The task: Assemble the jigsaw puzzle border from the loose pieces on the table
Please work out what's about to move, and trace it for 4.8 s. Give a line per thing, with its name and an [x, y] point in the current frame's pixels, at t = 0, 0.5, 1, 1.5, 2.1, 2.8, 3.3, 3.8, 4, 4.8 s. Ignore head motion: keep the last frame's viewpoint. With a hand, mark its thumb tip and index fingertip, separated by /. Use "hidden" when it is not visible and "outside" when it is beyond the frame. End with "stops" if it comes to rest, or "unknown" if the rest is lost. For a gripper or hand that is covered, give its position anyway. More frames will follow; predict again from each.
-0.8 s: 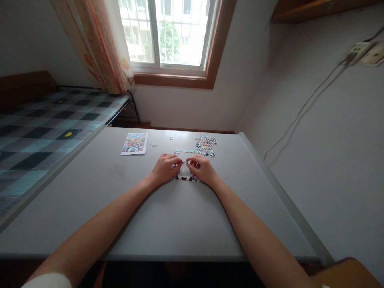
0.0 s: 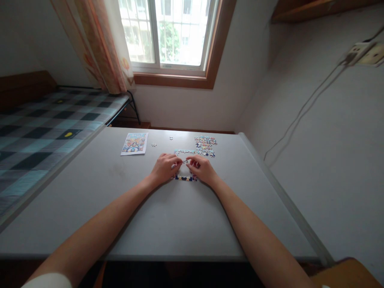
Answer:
left hand: [181, 163]/[182, 164] [182, 164]/[182, 165] [182, 164]/[182, 165] [182, 164]/[182, 165] [182, 164]/[182, 165] [182, 164]/[183, 165] [182, 164]/[184, 161] [189, 180]/[196, 170] [189, 185]/[198, 173] [188, 181]/[197, 174]
right hand: [188, 165]/[185, 160] [188, 165]/[185, 162] [188, 165]/[185, 162] [187, 165]/[186, 162] [187, 165]/[185, 163] [188, 164]/[185, 162] [190, 161]/[186, 162] [194, 158]/[191, 159] stops

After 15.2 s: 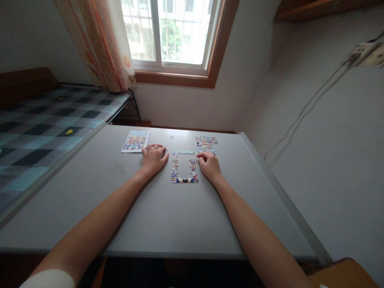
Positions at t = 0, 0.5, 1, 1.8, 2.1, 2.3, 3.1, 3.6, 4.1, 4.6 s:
small pale multicolored puzzle piece: [166, 151] [168, 152] [169, 152] [169, 153] [171, 154] [172, 154] [184, 160] [191, 156] [197, 155] [196, 156]
left hand: [168, 153]/[167, 150] [168, 153]/[167, 151] [168, 154]/[168, 151] [168, 155]/[168, 153] [170, 156]/[170, 154] [170, 155]/[172, 154] [184, 161]/[186, 152] [185, 164]/[188, 154] [189, 173]/[193, 164] [189, 176]/[195, 167]
right hand: [201, 158]/[196, 158] [201, 158]/[196, 158] [201, 158]/[196, 158] [201, 158]/[196, 158] [201, 158]/[196, 158] [201, 158]/[196, 157] [189, 161]/[184, 159] [192, 157]/[189, 155] [199, 154]/[197, 152] [199, 155]/[195, 154]

